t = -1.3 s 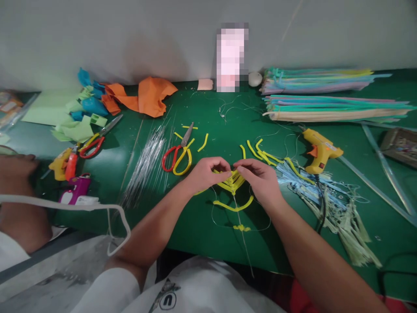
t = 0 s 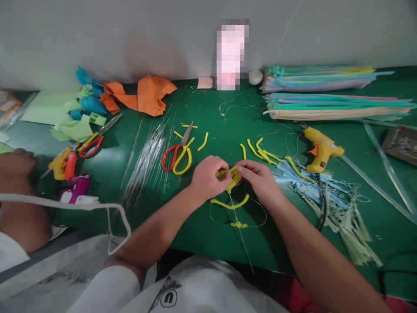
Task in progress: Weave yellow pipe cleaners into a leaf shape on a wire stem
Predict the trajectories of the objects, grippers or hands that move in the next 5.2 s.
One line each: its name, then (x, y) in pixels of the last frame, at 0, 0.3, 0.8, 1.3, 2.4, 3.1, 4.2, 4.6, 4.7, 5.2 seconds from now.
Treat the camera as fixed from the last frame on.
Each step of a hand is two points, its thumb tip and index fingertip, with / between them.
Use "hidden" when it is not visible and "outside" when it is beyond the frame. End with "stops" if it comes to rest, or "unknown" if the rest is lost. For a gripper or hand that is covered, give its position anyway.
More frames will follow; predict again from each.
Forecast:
yellow pipe cleaner leaf on wire stem: (230, 184) (229, 184) (229, 184) (231, 185) (236, 173) (268, 171) (240, 163) (237, 166) (235, 168) (232, 171)
left hand: (228, 172)/(226, 175) (225, 172)/(224, 176) (226, 172)/(225, 176) (229, 174)/(229, 178) (224, 160)/(226, 149) (253, 186)/(242, 188) (230, 169)/(227, 172) (233, 163)/(228, 164) (235, 164)/(230, 162) (236, 161)/(232, 160)
right hand: (235, 167)/(234, 170) (235, 169)/(234, 166) (237, 170)/(233, 169) (232, 171)/(233, 172) (246, 160)/(246, 161) (263, 152)/(258, 156) (240, 169)/(238, 169) (234, 176)/(233, 176) (232, 177)/(232, 178) (229, 182)/(228, 180)

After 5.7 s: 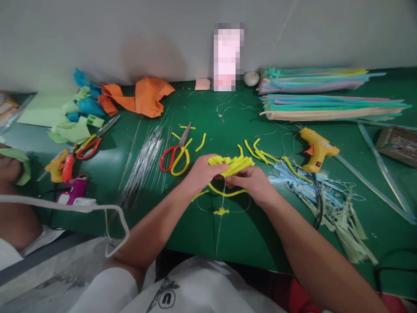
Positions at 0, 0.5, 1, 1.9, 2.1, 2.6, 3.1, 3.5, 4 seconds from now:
yellow pipe cleaner leaf on wire stem: (228, 170) (229, 174) (228, 175) (228, 176) (227, 178) (225, 184) stops
short yellow pipe cleaner piece: (240, 150) (240, 150) (240, 150) (240, 150) (240, 150) (240, 154) (225, 164) (217, 162) (210, 154)
left hand: (231, 166)/(225, 166) (232, 166)/(228, 167) (230, 162)/(226, 164) (226, 164)/(226, 162) (222, 166)/(224, 165) (224, 171)/(220, 173) (223, 163)/(223, 152) (225, 162)/(225, 159) (208, 148)/(213, 147)
right hand: (225, 180)/(224, 177) (238, 163)/(238, 155) (240, 162)/(241, 161) (246, 158)/(243, 160) (260, 156)/(260, 152) (242, 163)/(247, 164) (239, 169)/(236, 168) (233, 168)/(233, 167) (233, 176)/(230, 177)

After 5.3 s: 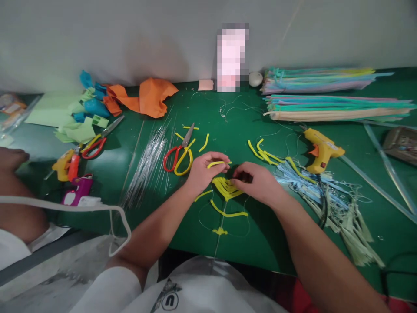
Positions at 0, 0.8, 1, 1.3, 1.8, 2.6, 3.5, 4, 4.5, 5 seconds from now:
yellow pipe cleaner leaf on wire stem: (227, 191) (236, 178) (236, 174) (235, 167) (235, 166) (244, 164) (240, 171) (237, 171) (235, 174) (232, 175)
short yellow pipe cleaner piece: (218, 163) (219, 166) (215, 165) (210, 162) (209, 162) (216, 150) stops
left hand: (228, 165)/(227, 160) (235, 169)/(232, 168) (232, 164)/(229, 166) (226, 158)/(225, 160) (225, 158)/(224, 160) (227, 163)/(230, 156) (231, 165)/(230, 165) (229, 164)/(231, 162) (227, 166)/(226, 168) (225, 165)/(223, 164)
right hand: (233, 181)/(233, 178) (241, 166)/(242, 163) (251, 158)/(243, 160) (256, 153)/(240, 160) (236, 170)/(234, 160) (241, 164)/(241, 159) (235, 169)/(234, 166) (233, 170)/(231, 167) (228, 176)/(227, 173) (237, 171)/(228, 170)

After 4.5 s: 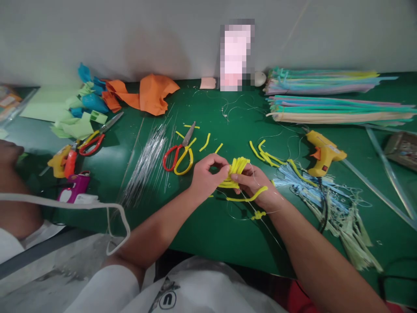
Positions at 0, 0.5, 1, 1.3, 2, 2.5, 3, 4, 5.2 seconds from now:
yellow pipe cleaner leaf on wire stem: (237, 176) (233, 176) (232, 190) (231, 189) (252, 167) (239, 170) (236, 173) (233, 174) (235, 177)
left hand: (228, 167)/(227, 169) (226, 165)/(224, 165) (233, 176)/(230, 176) (231, 176)/(229, 175) (220, 168)/(218, 164) (211, 154)/(214, 154) (218, 162)/(229, 160) (219, 161)/(221, 165) (226, 165)/(228, 167)
right hand: (230, 177)/(228, 174) (239, 173)/(229, 171) (235, 171)/(235, 174) (234, 173)/(241, 185) (264, 151)/(262, 162) (254, 156)/(252, 164) (248, 159)/(243, 160) (236, 167)/(236, 163) (236, 167)/(235, 164)

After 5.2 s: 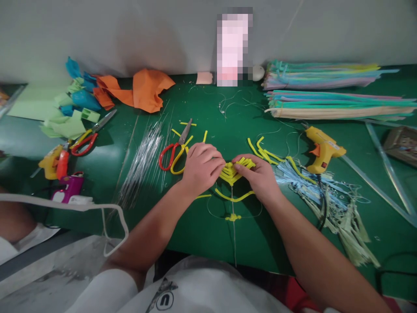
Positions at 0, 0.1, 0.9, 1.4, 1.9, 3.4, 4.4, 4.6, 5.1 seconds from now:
right hand: (234, 165)/(233, 162) (233, 166)/(233, 163) (233, 166)/(233, 163) (233, 165)/(233, 164) (234, 163)/(232, 162) (235, 166)/(234, 161) (236, 159)/(236, 164) (240, 157)/(237, 165) (247, 154)/(246, 169)

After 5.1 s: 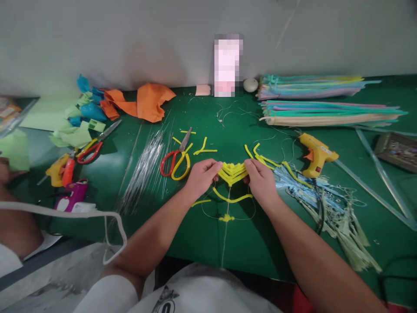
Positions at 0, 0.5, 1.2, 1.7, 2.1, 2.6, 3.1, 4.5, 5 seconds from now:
yellow pipe cleaner leaf on wire stem: (231, 177) (229, 175) (224, 171) stops
left hand: (223, 163)/(222, 172) (220, 161)/(218, 172) (209, 155)/(213, 158) (245, 108)/(249, 106) (286, 95)/(283, 92) (267, 109)/(273, 109) (267, 115)/(271, 112) (265, 109)/(266, 111) (266, 114)/(268, 112)
right hand: (244, 160)/(244, 174) (243, 161)/(239, 166) (239, 169)/(235, 164) (232, 172)/(227, 171) (234, 169)/(228, 169) (234, 169)/(228, 169) (234, 169)/(228, 170) (233, 169)/(227, 168) (251, 159)/(244, 152)

